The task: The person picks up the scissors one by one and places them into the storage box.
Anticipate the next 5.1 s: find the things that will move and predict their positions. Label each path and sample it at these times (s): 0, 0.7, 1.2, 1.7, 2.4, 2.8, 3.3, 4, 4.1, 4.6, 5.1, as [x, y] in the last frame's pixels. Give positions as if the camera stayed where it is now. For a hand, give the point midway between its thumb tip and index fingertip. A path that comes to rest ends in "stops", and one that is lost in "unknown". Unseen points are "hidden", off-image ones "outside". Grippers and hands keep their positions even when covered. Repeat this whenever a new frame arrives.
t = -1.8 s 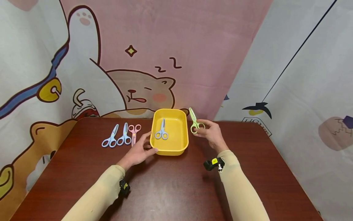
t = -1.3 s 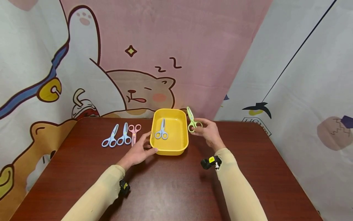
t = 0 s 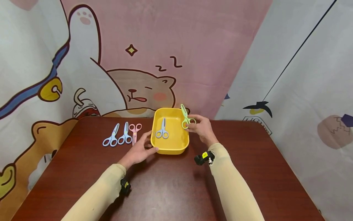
green scissors: [186, 118] [184, 118] [183, 118] [182, 118] [179, 118] [177, 119] [174, 121] [172, 122] [172, 122] [171, 123] [170, 124]
right hand: [191, 121] [188, 120] [186, 120] [186, 119] [183, 120] [181, 121] [178, 123] [176, 123] [176, 123] [174, 124] [174, 126]

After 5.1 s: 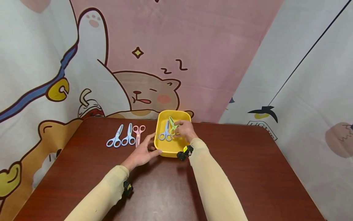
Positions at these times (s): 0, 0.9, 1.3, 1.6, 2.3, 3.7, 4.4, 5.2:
right hand: [178, 128] [179, 130] [178, 129] [179, 129] [182, 126] [194, 126] [197, 133] [195, 140]

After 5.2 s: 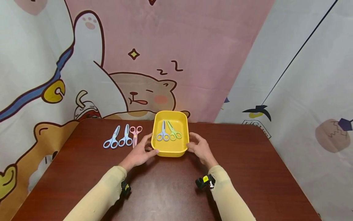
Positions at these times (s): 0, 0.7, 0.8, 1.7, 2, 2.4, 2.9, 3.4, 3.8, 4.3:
left hand: [159, 142] [159, 142] [159, 142] [159, 142] [159, 142] [158, 142] [152, 142] [145, 142] [139, 141] [132, 141]

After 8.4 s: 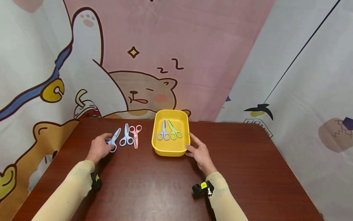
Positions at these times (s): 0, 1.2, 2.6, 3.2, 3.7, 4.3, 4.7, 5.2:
light blue scissors: [113, 140] [113, 138] [119, 134] [122, 133] [126, 132] [129, 130] [134, 129] [138, 128]
left hand: [116, 141] [116, 139] [122, 136] [125, 134] [129, 134] [133, 132] [137, 131] [141, 130]

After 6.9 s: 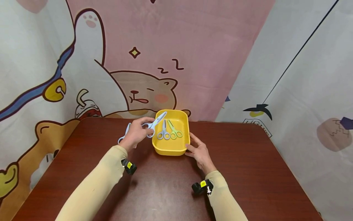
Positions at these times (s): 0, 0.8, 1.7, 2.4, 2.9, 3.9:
light blue scissors: [153, 124] [158, 121] [164, 121] [169, 121] [170, 122] [174, 122]
left hand: [157, 125] [162, 121] [168, 122] [172, 123] [174, 124] [178, 124]

